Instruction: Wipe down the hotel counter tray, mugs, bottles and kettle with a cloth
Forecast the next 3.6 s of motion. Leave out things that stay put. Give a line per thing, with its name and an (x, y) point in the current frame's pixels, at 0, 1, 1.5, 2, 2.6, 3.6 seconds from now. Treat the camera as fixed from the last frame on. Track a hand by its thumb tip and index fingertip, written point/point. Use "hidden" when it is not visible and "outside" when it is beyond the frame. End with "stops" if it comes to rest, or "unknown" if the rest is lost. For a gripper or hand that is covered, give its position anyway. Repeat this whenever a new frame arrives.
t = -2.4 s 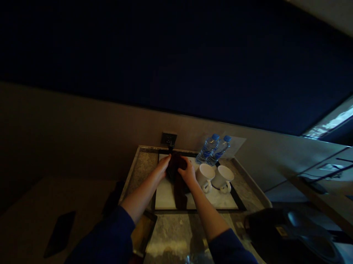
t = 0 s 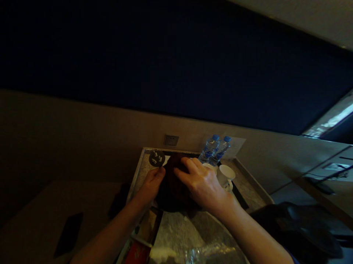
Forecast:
dark red cloth: (176, 183) (165, 193) (177, 176) (157, 194) (161, 190) (150, 212)
round black kettle base with plug: (167, 192) (173, 163) (166, 168) (169, 164) (174, 162) (168, 151)
left hand: (166, 166)/(170, 173) (155, 150)/(162, 154) (163, 163)/(166, 162) (151, 156)/(164, 156) (156, 154)/(171, 159) (140, 145)/(154, 141)
right hand: (182, 176)/(174, 171) (177, 194)/(167, 186) (184, 164)/(174, 150) (166, 196)/(159, 190) (169, 193)/(162, 183) (161, 201)/(156, 200)

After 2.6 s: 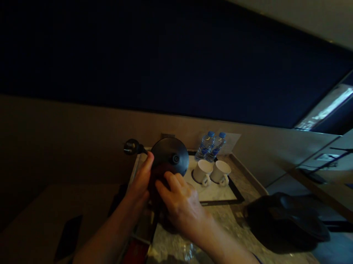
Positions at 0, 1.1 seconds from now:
dark red cloth: (157, 188) (147, 210)
round black kettle base with plug: (169, 160) (163, 150)
left hand: (151, 153)/(166, 157) (134, 145)/(149, 140)
right hand: (165, 190)/(158, 181) (158, 199)/(152, 198)

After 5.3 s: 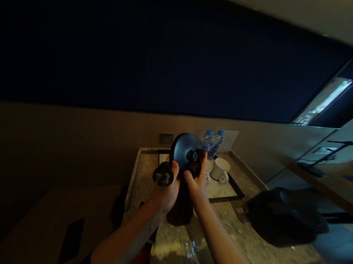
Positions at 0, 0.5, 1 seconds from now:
dark red cloth: (184, 198) (207, 174) (177, 192)
round black kettle base with plug: (185, 154) (177, 152) (180, 155)
left hand: (178, 159)/(180, 152) (156, 152)/(161, 144) (163, 159)/(163, 154)
right hand: (186, 166)/(203, 153) (214, 167)/(228, 161) (179, 189)/(171, 182)

